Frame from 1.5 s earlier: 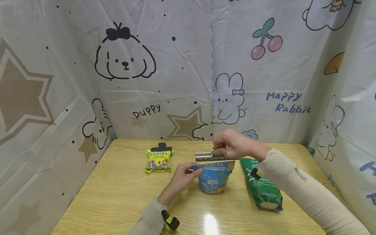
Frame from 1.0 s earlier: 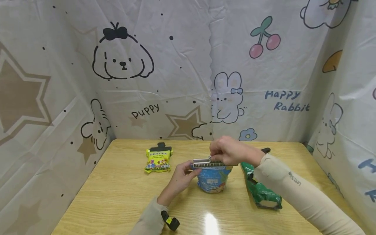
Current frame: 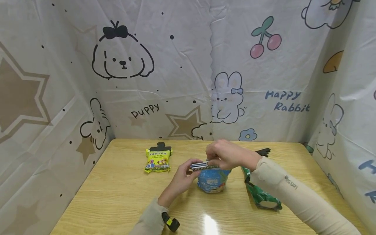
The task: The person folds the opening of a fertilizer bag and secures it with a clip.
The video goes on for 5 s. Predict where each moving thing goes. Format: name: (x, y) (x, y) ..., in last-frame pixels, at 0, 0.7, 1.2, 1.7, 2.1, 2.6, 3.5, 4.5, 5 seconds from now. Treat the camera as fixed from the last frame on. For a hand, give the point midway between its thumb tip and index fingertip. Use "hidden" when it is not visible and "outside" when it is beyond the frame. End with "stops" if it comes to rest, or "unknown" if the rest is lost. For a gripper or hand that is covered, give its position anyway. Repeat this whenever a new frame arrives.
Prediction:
silver piano-key clip: (210, 166) (213, 164) (213, 163) (213, 164) (213, 164) (213, 164) (214, 164) (214, 164) (211, 158)
right hand: (206, 162) (209, 143) (221, 160) (222, 163) (222, 163) (223, 163) (224, 164) (222, 168) (220, 158)

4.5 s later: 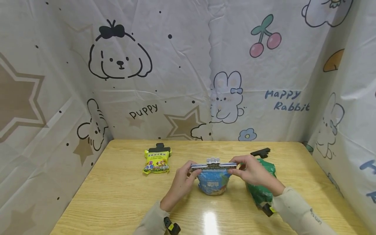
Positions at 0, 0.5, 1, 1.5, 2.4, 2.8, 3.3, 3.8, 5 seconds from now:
silver piano-key clip: (213, 165) (211, 159) (210, 156) (210, 154) (209, 147) (208, 146) (205, 147) stops
blue fertilizer bag: (213, 181) (212, 177) (212, 175) (211, 173) (210, 168) (209, 167) stops
left hand: (196, 166) (195, 161) (192, 156) (197, 168) (203, 167) (203, 166) (201, 165) (199, 164) (199, 162)
right hand: (222, 169) (220, 158) (220, 167) (219, 165) (213, 166) (212, 164) (212, 163) (211, 162) (210, 160)

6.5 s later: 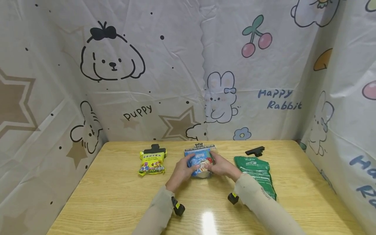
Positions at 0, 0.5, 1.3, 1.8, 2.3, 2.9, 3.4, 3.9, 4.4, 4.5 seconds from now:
left hand: (193, 158) (191, 156) (191, 155) (190, 154) (188, 155) (185, 160) (186, 160) (185, 160) (187, 159) (188, 160)

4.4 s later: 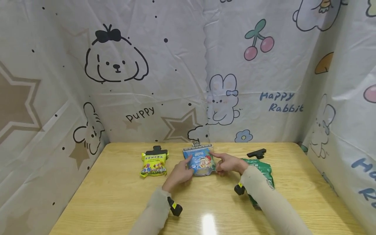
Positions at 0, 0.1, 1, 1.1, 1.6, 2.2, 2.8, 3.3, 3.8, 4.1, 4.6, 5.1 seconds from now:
green fertilizer bag: (264, 174) (264, 174) (264, 174) (264, 174) (264, 174) (264, 174) (264, 174) (264, 174) (264, 174) (264, 174) (264, 174) (261, 190)
left hand: (189, 161) (190, 161) (188, 161) (188, 161) (188, 161) (190, 162) (201, 160) (212, 169) (221, 179) (225, 184) (225, 189) (228, 189)
right hand: (208, 159) (205, 160) (206, 159) (206, 159) (206, 160) (208, 161) (223, 147) (247, 145) (261, 153) (265, 160) (262, 167) (261, 170)

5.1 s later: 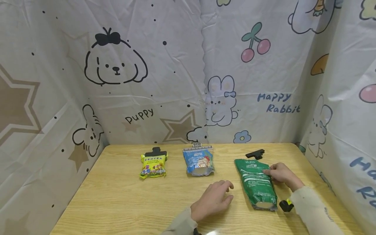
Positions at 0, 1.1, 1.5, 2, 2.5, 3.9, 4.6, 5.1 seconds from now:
green fertilizer bag: (257, 184) (258, 181) (256, 181) (257, 179) (257, 176) (253, 163) (251, 157) (249, 156)
left hand: (227, 189) (240, 171) (238, 169) (236, 168) (237, 166) (234, 157) (232, 155) (231, 154)
right hand: (260, 171) (259, 169) (259, 167) (259, 166) (260, 162) (257, 151) (255, 146) (255, 146)

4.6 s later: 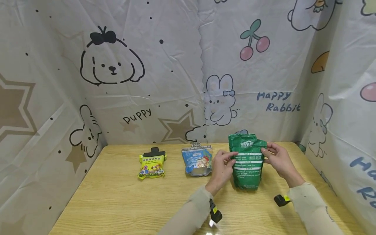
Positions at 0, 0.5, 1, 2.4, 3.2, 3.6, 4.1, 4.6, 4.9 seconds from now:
right hand: (255, 146) (255, 146) (255, 148) (248, 150) (248, 149) (249, 150) (249, 149) (250, 144) (246, 149)

